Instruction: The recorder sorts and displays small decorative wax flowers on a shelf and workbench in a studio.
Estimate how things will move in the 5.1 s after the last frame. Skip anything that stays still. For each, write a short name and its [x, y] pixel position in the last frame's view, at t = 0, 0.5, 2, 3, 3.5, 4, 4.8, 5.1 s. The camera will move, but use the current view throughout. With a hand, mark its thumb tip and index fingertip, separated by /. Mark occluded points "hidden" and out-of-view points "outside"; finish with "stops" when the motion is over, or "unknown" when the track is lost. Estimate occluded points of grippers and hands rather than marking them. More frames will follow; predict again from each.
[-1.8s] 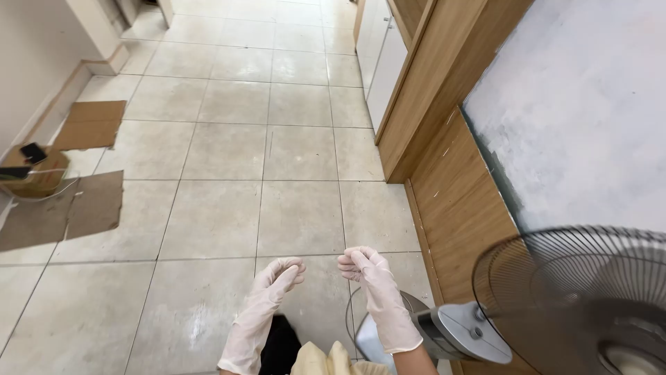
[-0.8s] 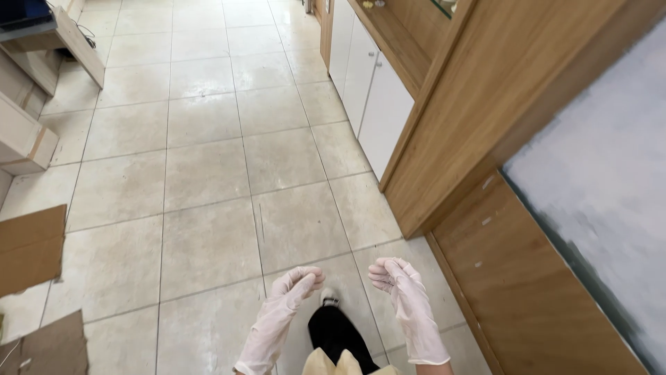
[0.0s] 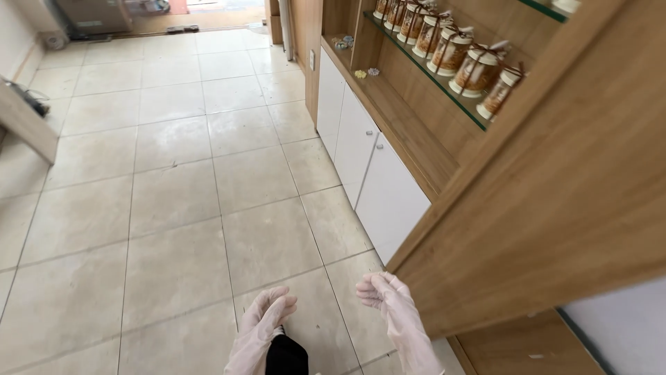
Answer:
yellow wax daisy: [360, 74] [360, 74] [360, 74] [350, 86] [326, 25] [287, 17] [174, 19] [139, 47]
left hand: [278, 302]/[285, 293] [238, 148]/[247, 156] [297, 15]/[303, 24] [320, 24]/[325, 28] [316, 23]/[336, 29] [281, 30]/[292, 30] [171, 35]/[190, 53] [143, 73]/[140, 77]
right hand: [377, 276]/[367, 279] [318, 162]/[311, 166] [350, 65]/[351, 69] [341, 89]/[358, 94] [318, 33]/[337, 37] [283, 39]/[294, 45] [177, 41]/[174, 61] [150, 64]/[133, 83]

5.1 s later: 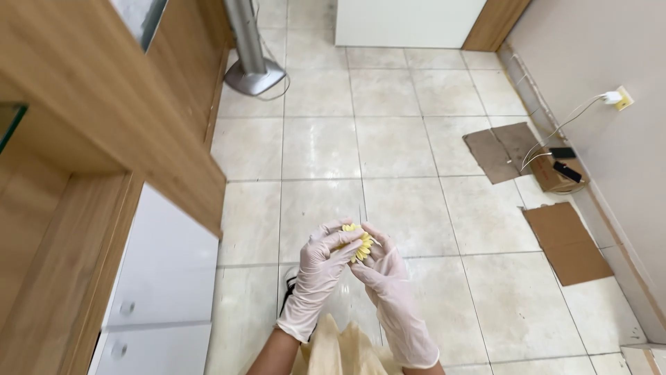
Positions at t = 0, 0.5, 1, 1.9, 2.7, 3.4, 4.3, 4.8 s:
yellow wax daisy: [358, 244] [354, 166] [350, 92] outside outside outside outside outside
left hand: [358, 245]/[358, 230] [359, 189]/[360, 179] [351, 130]/[353, 124] [367, 12]/outside outside outside outside outside
right hand: [353, 267]/[366, 227] [378, 187]/[366, 175] [373, 130]/[361, 127] outside/[361, 4] outside outside outside outside

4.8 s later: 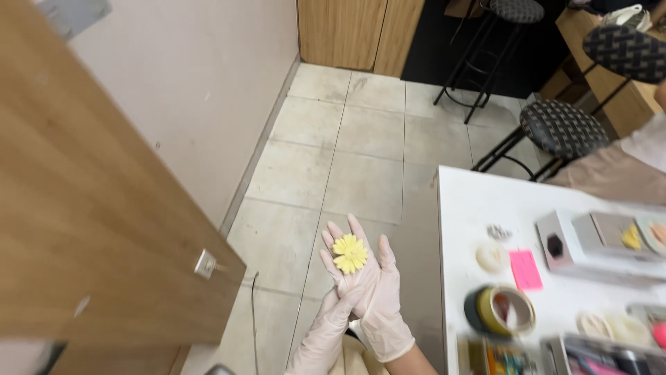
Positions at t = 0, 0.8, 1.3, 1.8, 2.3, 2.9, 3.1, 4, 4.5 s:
yellow wax daisy: [350, 253] [412, 80] outside outside outside outside outside outside outside
left hand: [357, 293]/[358, 270] [407, 135]/[409, 130] [395, 42]/[394, 15] [448, 34]/[458, 16] [498, 12]/outside outside outside outside [652, 3]/[631, 6]
right hand: [384, 237]/[350, 218] [438, 95]/[419, 85] [425, 25]/[405, 23] [480, 19]/[463, 11] outside outside outside outside outside

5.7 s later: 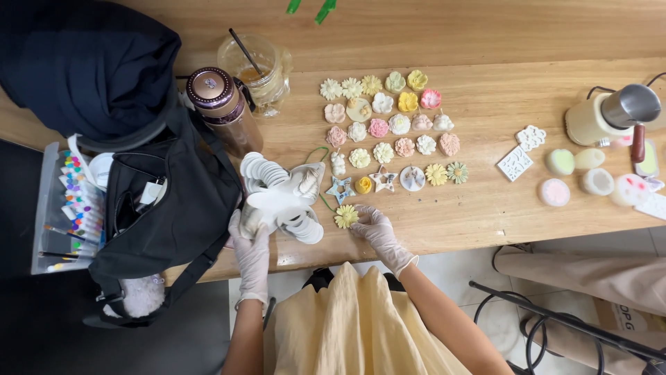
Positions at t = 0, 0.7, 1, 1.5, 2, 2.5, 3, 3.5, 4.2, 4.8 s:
yellow wax daisy: [347, 217] [330, 220] [330, 220] [330, 220] [330, 220] [330, 220] hidden hidden hidden hidden
left hand: [263, 227]/[237, 213] [259, 247]/[190, 237] [247, 254]/[173, 251] outside/[108, 345] outside outside outside unknown
right hand: [352, 225]/[354, 209] [341, 224]/[348, 207] [362, 211]/[360, 208] outside outside outside unknown

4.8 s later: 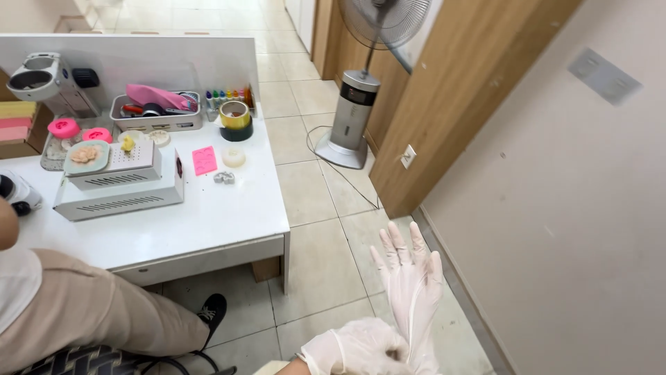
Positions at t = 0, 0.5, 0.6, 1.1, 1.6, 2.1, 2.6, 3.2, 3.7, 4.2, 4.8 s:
right hand: [432, 251]/[407, 225] [388, 162]/[367, 154] [385, 149]/[365, 144] [362, 121]/[349, 118] [309, 101]/[303, 109] [281, 69]/[280, 75] [263, 49]/[263, 54] [243, 14]/[243, 19] outside outside outside

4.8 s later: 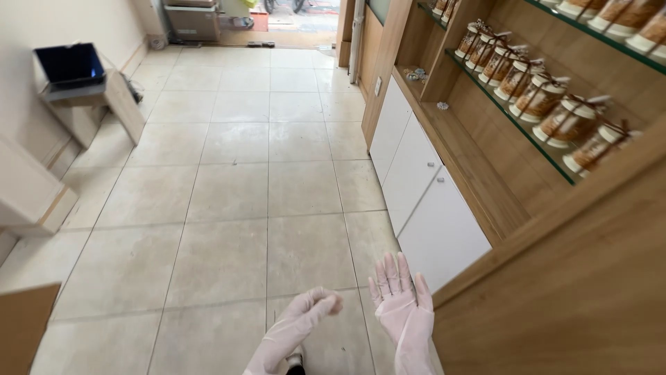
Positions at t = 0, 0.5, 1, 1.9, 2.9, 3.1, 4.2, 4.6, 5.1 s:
white and purple wax daisy: [442, 105] [442, 105] [442, 105] [442, 105] [411, 112] [412, 112] [369, 56] [341, 61] [275, 66]
left hand: [331, 303]/[339, 307] [270, 141]/[281, 142] [295, 91]/[305, 96] [334, 52]/[342, 58] [358, 50]/[364, 57] [365, 56]/[371, 64] [352, 62]/[381, 54] [330, 72]/[351, 74] [264, 75]/[290, 80]
right hand: [420, 275]/[402, 256] [368, 166]/[359, 158] [377, 126]/[373, 119] [400, 93]/[397, 90] [404, 108]/[416, 116] [408, 106]/[416, 115] [358, 56]/[379, 63] [329, 54]/[348, 64] [263, 60]/[278, 78]

